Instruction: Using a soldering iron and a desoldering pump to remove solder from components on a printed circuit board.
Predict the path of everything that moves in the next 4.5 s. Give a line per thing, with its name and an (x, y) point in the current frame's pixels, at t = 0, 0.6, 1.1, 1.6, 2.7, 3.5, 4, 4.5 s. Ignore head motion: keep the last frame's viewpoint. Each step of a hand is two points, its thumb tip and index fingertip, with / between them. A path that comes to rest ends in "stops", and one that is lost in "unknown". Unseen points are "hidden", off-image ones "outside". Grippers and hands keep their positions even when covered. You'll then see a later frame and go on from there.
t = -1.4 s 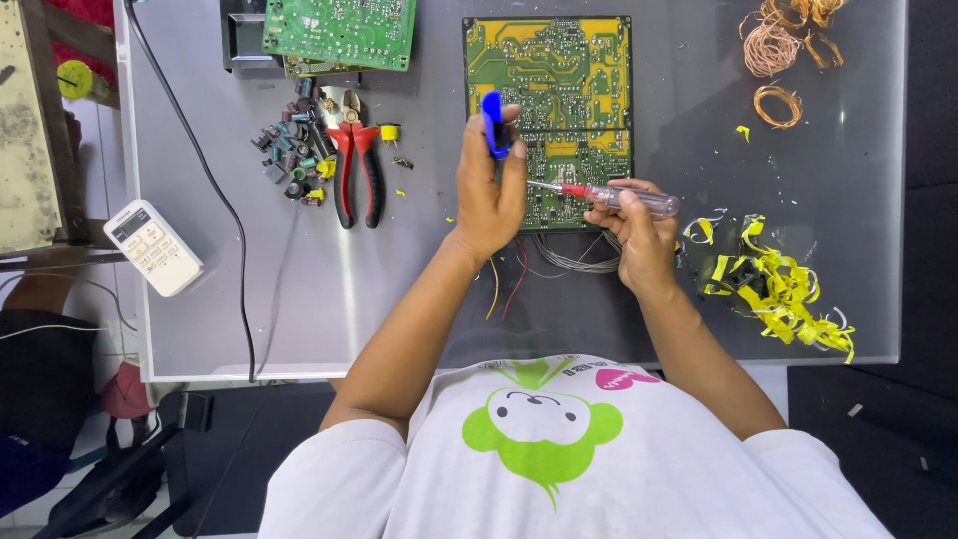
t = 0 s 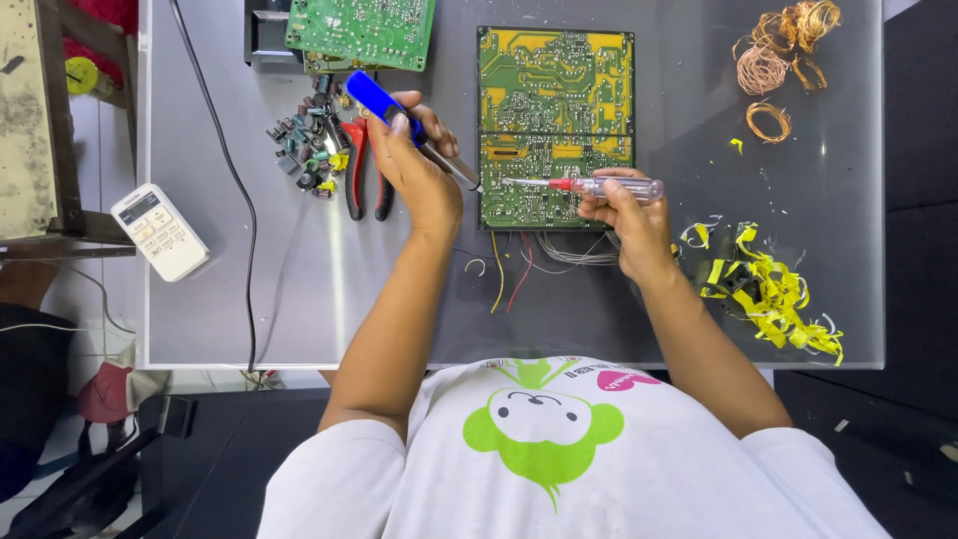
blue desoldering pump: (412, 130) (440, 129) (449, 123) (475, 130) (417, 136) (438, 139) (473, 138) (415, 150)
left hand: (403, 120)/(412, 104) (450, 122)/(443, 97) (462, 116)/(454, 91) (491, 134)/(489, 103) (406, 124)/(416, 108) (444, 127)/(444, 107) (489, 139)/(487, 109) (373, 131)/(437, 155)

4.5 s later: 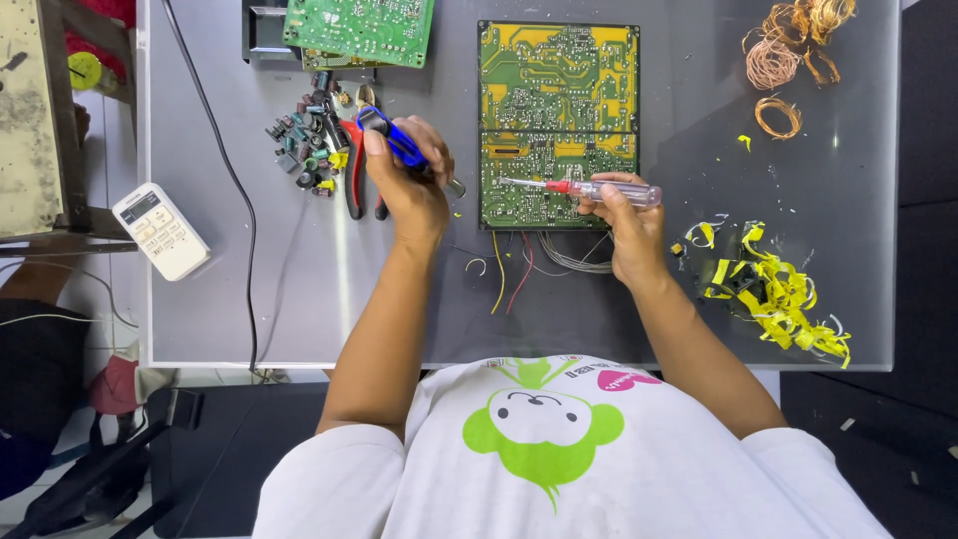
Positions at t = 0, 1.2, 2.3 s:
blue desoldering pump: (412, 153) (442, 135) (468, 137)
left hand: (369, 134)/(435, 157) (441, 125)/(458, 112) (487, 141)/(483, 110)
right hand: (602, 184)/(595, 177) (620, 186)/(607, 177) (621, 188)/(611, 182)

